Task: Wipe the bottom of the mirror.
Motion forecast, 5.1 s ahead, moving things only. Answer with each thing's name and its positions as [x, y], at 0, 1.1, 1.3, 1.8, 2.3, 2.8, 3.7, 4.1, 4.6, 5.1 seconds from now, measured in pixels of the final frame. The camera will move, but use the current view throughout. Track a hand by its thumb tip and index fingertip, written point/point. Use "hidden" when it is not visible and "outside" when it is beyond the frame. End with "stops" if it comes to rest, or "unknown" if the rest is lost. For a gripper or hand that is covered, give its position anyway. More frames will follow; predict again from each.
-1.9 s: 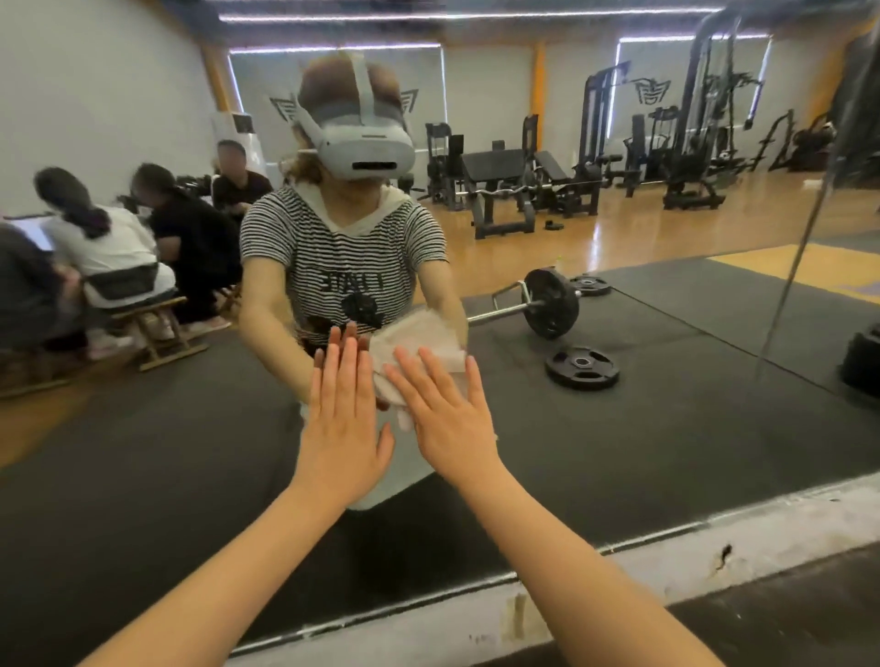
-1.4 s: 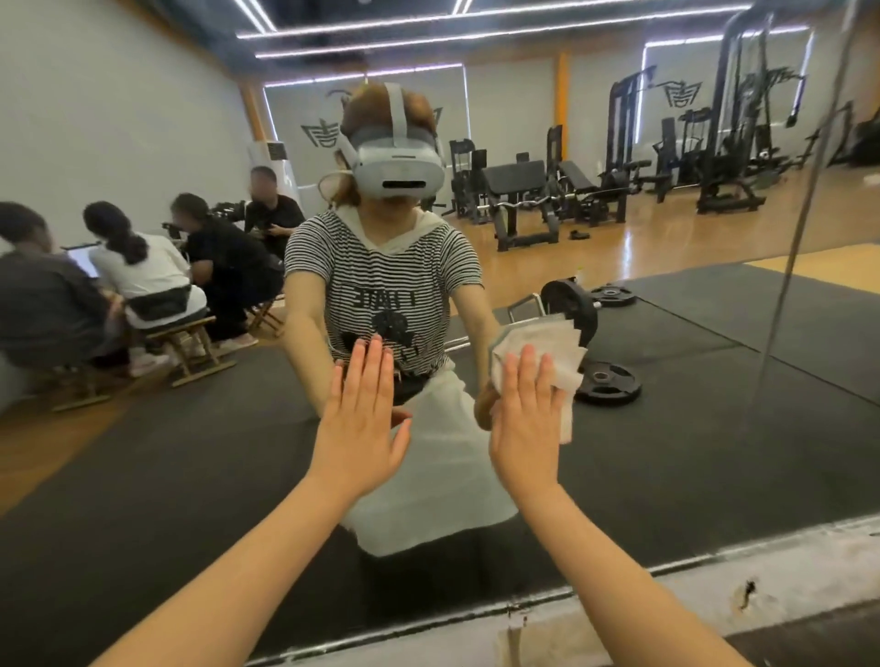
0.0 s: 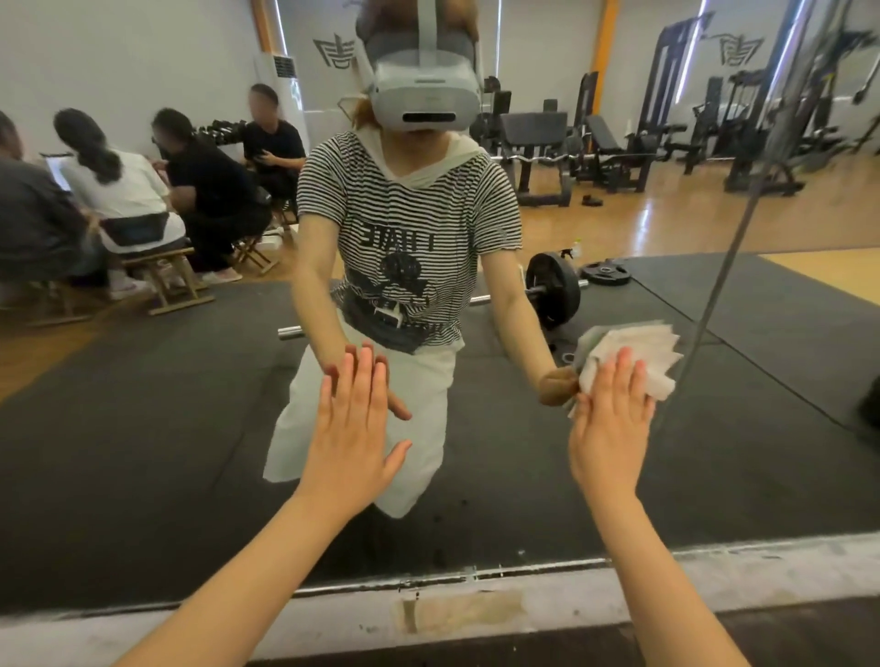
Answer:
white folded paper towel: [630, 364] [487, 436] [579, 427] [534, 455] [568, 451] [496, 490] [544, 503] [593, 520] [578, 528] [539, 509]
left hand: [405, 443]/[372, 351] [401, 469]/[377, 350] [403, 464]/[379, 350] [432, 473]/[453, 419] [431, 459]/[466, 419] stops
right hand: [583, 393]/[603, 354] [449, 473]/[447, 424] [545, 460]/[557, 418] [494, 461]/[522, 433] [536, 452]/[554, 426] [465, 488]/[483, 459] [520, 506]/[532, 481] [572, 516]/[607, 507] [557, 525]/[585, 509] [514, 506]/[539, 483]

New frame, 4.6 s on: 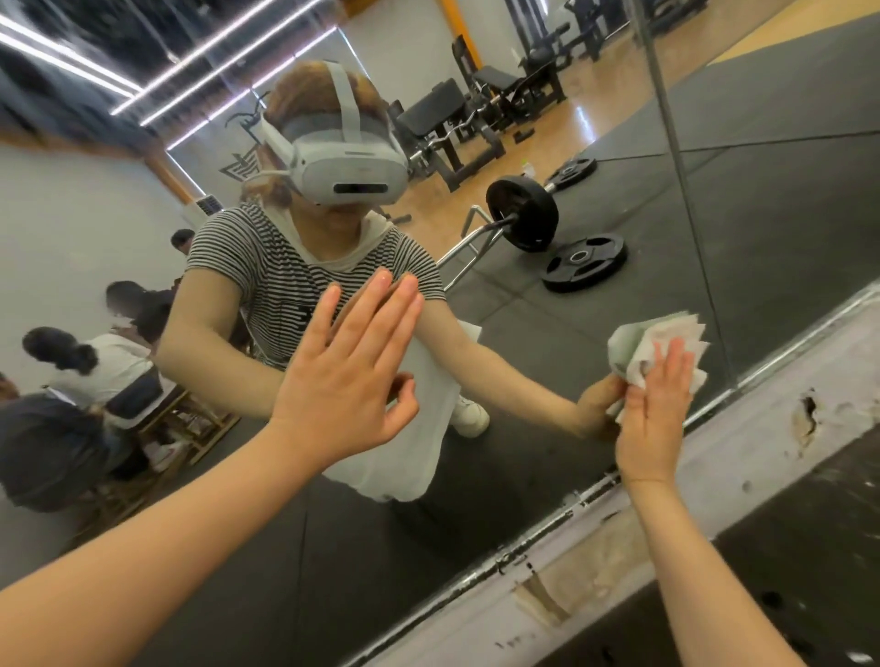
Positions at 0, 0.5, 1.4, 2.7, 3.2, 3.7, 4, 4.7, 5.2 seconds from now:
white folded paper towel: [664, 358] [595, 360] [634, 263] [697, 361] [644, 289] [481, 15] outside outside [662, 242]
right hand: [635, 372]/[657, 331] [562, 376]/[574, 330] [600, 277]/[626, 224] [690, 356]/[720, 352] [595, 296]/[646, 262] [420, 44]/outside [200, 46]/outside [271, 4]/outside [629, 262]/[667, 218]

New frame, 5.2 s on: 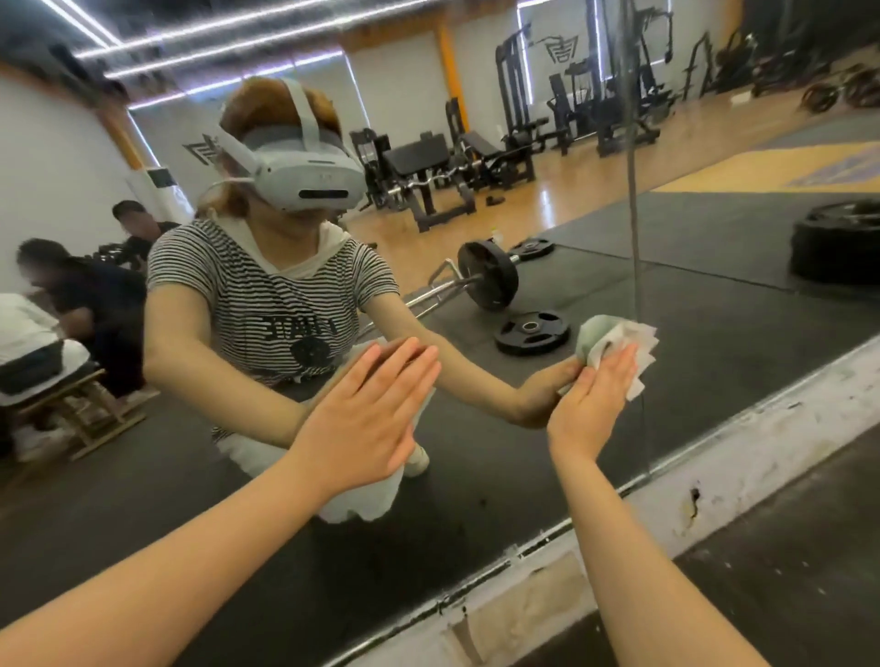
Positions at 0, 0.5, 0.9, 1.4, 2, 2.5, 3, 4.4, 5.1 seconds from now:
white folded paper towel: [617, 356] [622, 437] [598, 396] [572, 431] [545, 384] [537, 426] [566, 488] [521, 504] [476, 353]
right hand: [592, 366]/[622, 338] [613, 440]/[635, 428] [568, 387]/[596, 369] [546, 442]/[573, 413] [510, 391]/[553, 356] [505, 444]/[545, 409] [538, 483]/[575, 478] [496, 526]/[520, 493] [442, 371]/[446, 324]

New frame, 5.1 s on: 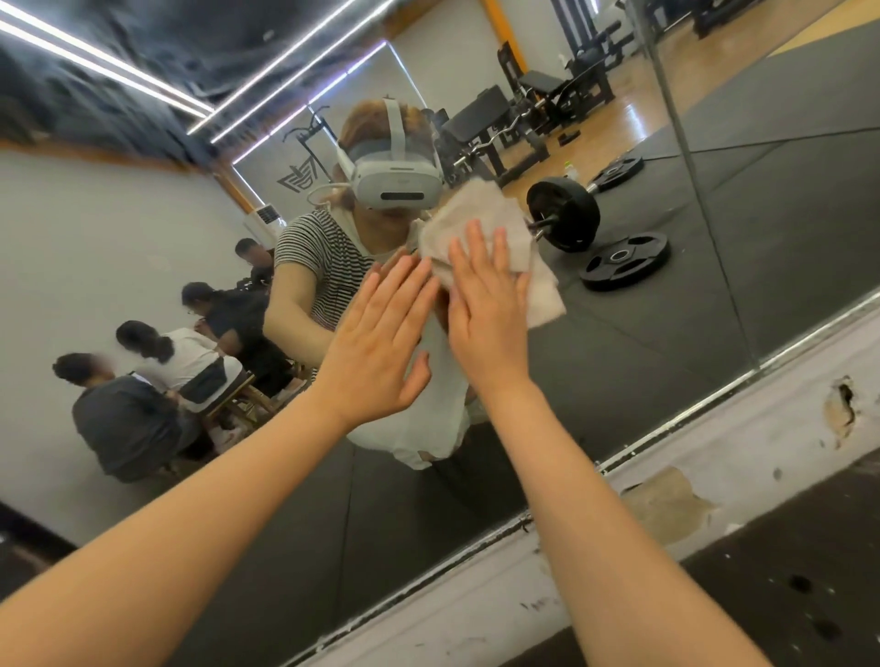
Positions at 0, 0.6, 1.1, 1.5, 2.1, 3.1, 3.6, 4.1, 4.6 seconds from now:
white folded paper towel: [490, 252] [509, 404] [545, 464] [459, 367] [431, 337] [426, 334] [447, 380] [509, 468] [355, 298]
left hand: [426, 335]/[427, 265] [372, 363]/[368, 297] [373, 363]/[369, 298] [374, 363]/[367, 297] [375, 373]/[363, 296] [419, 490]/[317, 451] [448, 511]/[346, 489] [449, 527]/[360, 486] [443, 504]/[354, 484]
right hand: [455, 275]/[454, 230] [503, 437]/[470, 403] [568, 488]/[506, 462] [471, 404]/[420, 370] [433, 374]/[382, 348] [436, 378]/[374, 353] [465, 423]/[410, 402] [530, 489]/[494, 484] [362, 333]/[325, 296]

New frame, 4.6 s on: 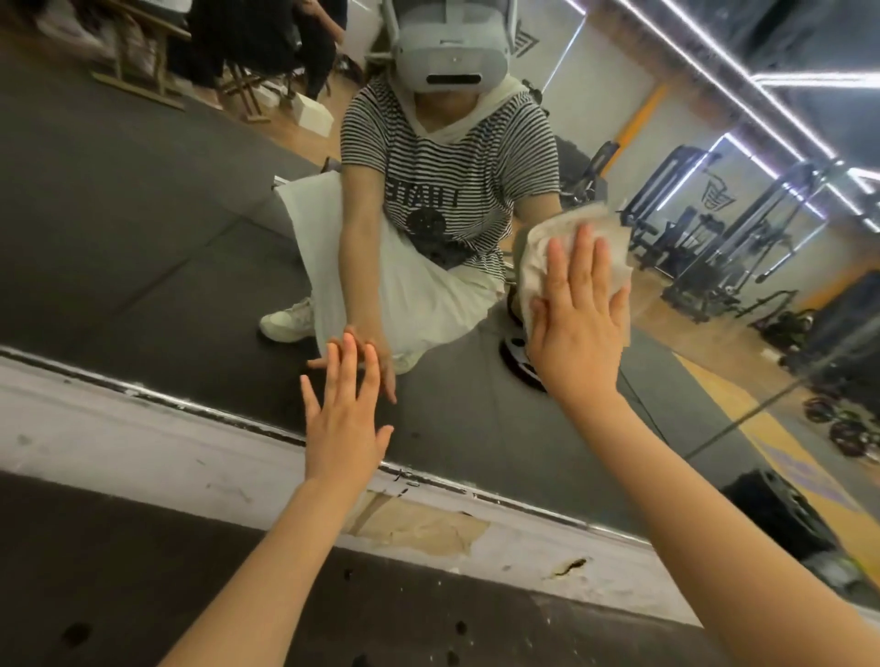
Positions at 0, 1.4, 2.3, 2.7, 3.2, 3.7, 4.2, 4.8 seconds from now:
white folded paper towel: [577, 271] [504, 320] [431, 433] [492, 302] [433, 386] [417, 452] [520, 339] [432, 408]
left hand: [393, 420]/[365, 341] [368, 388]/[329, 282] [369, 387]/[333, 286] [371, 388]/[327, 285] [364, 391]/[330, 283] stops
right hand: [540, 287]/[562, 237] [490, 351]/[473, 297] [434, 451]/[394, 417] [490, 331]/[471, 281] [427, 423]/[403, 366] [422, 472]/[392, 446] [507, 368]/[495, 323] [435, 429]/[400, 400]

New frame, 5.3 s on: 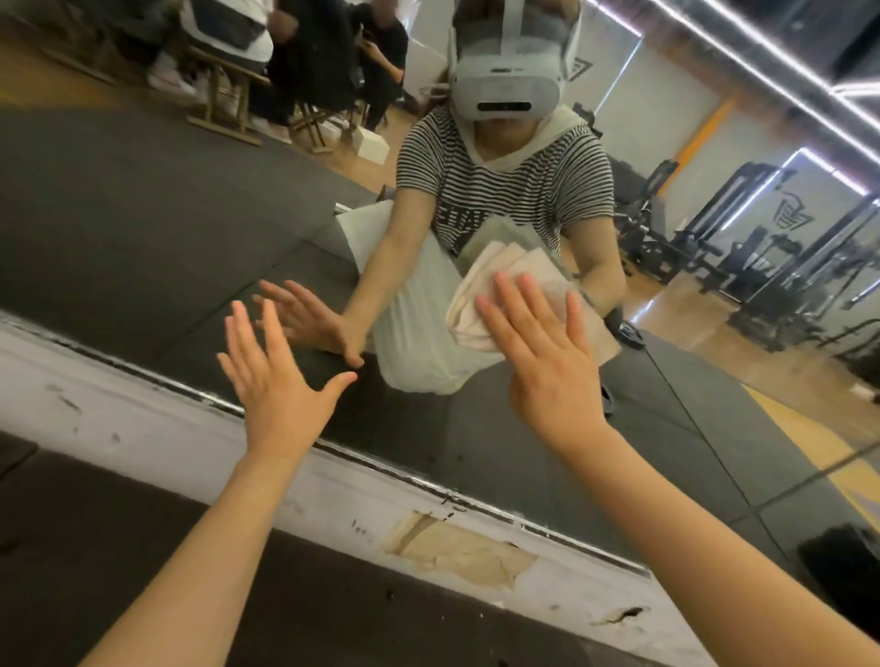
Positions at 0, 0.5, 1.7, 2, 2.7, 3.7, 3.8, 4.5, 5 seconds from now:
white folded paper towel: [525, 300] [485, 307] [466, 325] [445, 349] [412, 432] [440, 345] [424, 379] [400, 430] [443, 331]
left hand: [346, 373]/[262, 300] [322, 385]/[214, 321] [321, 383]/[217, 323] [321, 382]/[217, 323] [321, 382]/[217, 324] [286, 350]/[220, 331] [288, 349]/[219, 328] [296, 359]/[216, 325] [296, 364]/[216, 329]
right hand: [519, 337]/[489, 284] [459, 343]/[458, 292] [466, 362]/[439, 305] [425, 375]/[416, 327] [418, 450]/[381, 425] [423, 373]/[410, 328] [416, 406]/[391, 363] [406, 452]/[377, 422] [437, 357]/[410, 309]

